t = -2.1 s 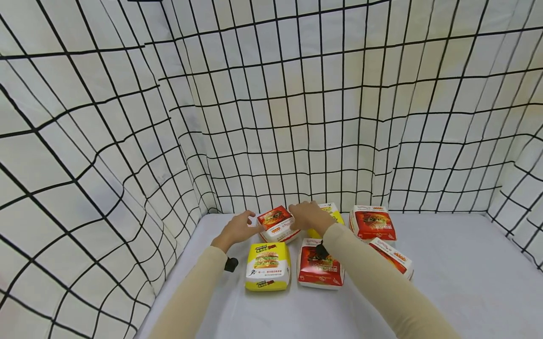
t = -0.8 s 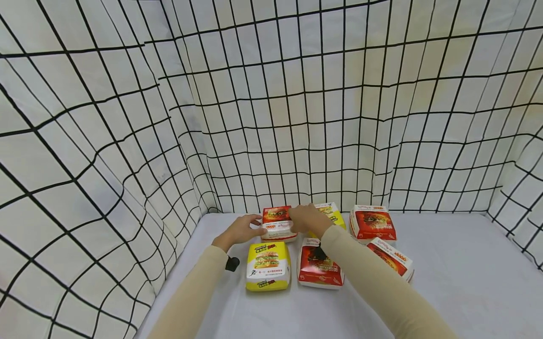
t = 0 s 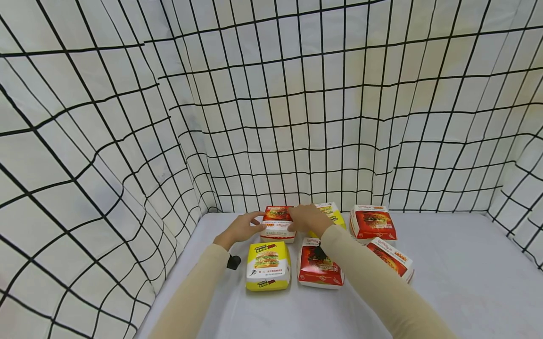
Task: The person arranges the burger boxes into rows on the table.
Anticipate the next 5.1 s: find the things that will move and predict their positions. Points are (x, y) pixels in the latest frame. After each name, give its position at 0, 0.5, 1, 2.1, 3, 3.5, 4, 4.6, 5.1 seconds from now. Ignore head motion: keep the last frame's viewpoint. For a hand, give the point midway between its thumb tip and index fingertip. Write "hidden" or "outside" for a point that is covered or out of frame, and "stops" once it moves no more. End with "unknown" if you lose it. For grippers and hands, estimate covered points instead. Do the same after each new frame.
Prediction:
left hand: (257, 219) (257, 219) (253, 217) (240, 249) (244, 253) (244, 252) (242, 250) (256, 244) (301, 253)
right hand: (278, 222) (278, 222) (278, 219) (273, 264) (271, 270) (271, 271) (271, 268) (303, 242) (324, 244)

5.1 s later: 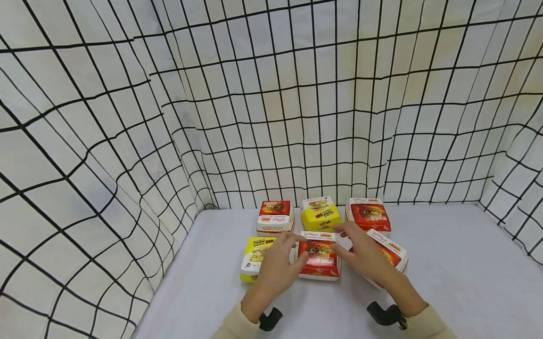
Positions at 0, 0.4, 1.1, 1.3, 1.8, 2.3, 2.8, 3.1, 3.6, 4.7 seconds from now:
left hand: (297, 247) (307, 253) (306, 253) (307, 255) (310, 258) (310, 257) (308, 257) (307, 256) (305, 253) (314, 258)
right hand: (320, 238) (317, 237) (312, 240) (315, 239) (320, 238) (324, 241) (327, 244) stops

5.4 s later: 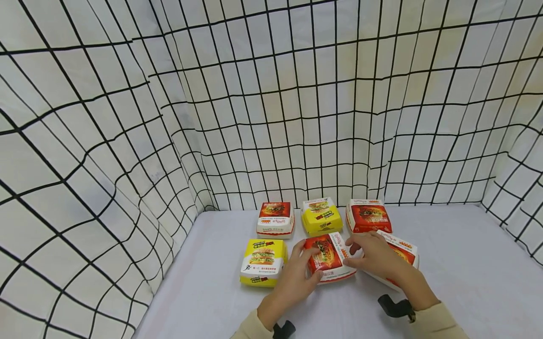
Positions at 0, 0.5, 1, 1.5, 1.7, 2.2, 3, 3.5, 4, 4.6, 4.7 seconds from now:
right hand: (332, 254) (334, 249) (327, 241) (326, 243) (326, 244) (326, 247) (331, 245) (332, 250) (334, 253) (332, 247) (331, 247)

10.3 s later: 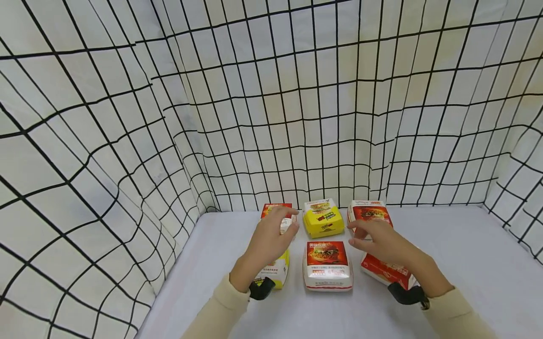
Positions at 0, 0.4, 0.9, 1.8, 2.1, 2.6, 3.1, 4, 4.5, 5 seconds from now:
left hand: (288, 218) (288, 201) (295, 196) (306, 211) (308, 213) (306, 216) (307, 216) (306, 214) (311, 209) (316, 213)
right hand: (335, 235) (332, 223) (326, 211) (323, 212) (322, 214) (322, 217) (323, 219) (324, 223) (325, 214) (327, 210)

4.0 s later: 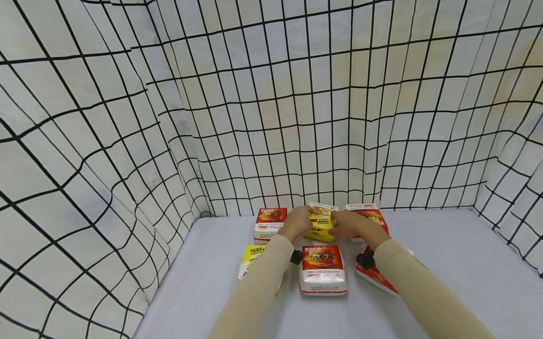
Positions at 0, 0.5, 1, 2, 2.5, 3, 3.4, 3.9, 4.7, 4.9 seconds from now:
right hand: (319, 227) (320, 218) (322, 214) (323, 221) (324, 227) (320, 217) (320, 219) (321, 224) (323, 228) (321, 222)

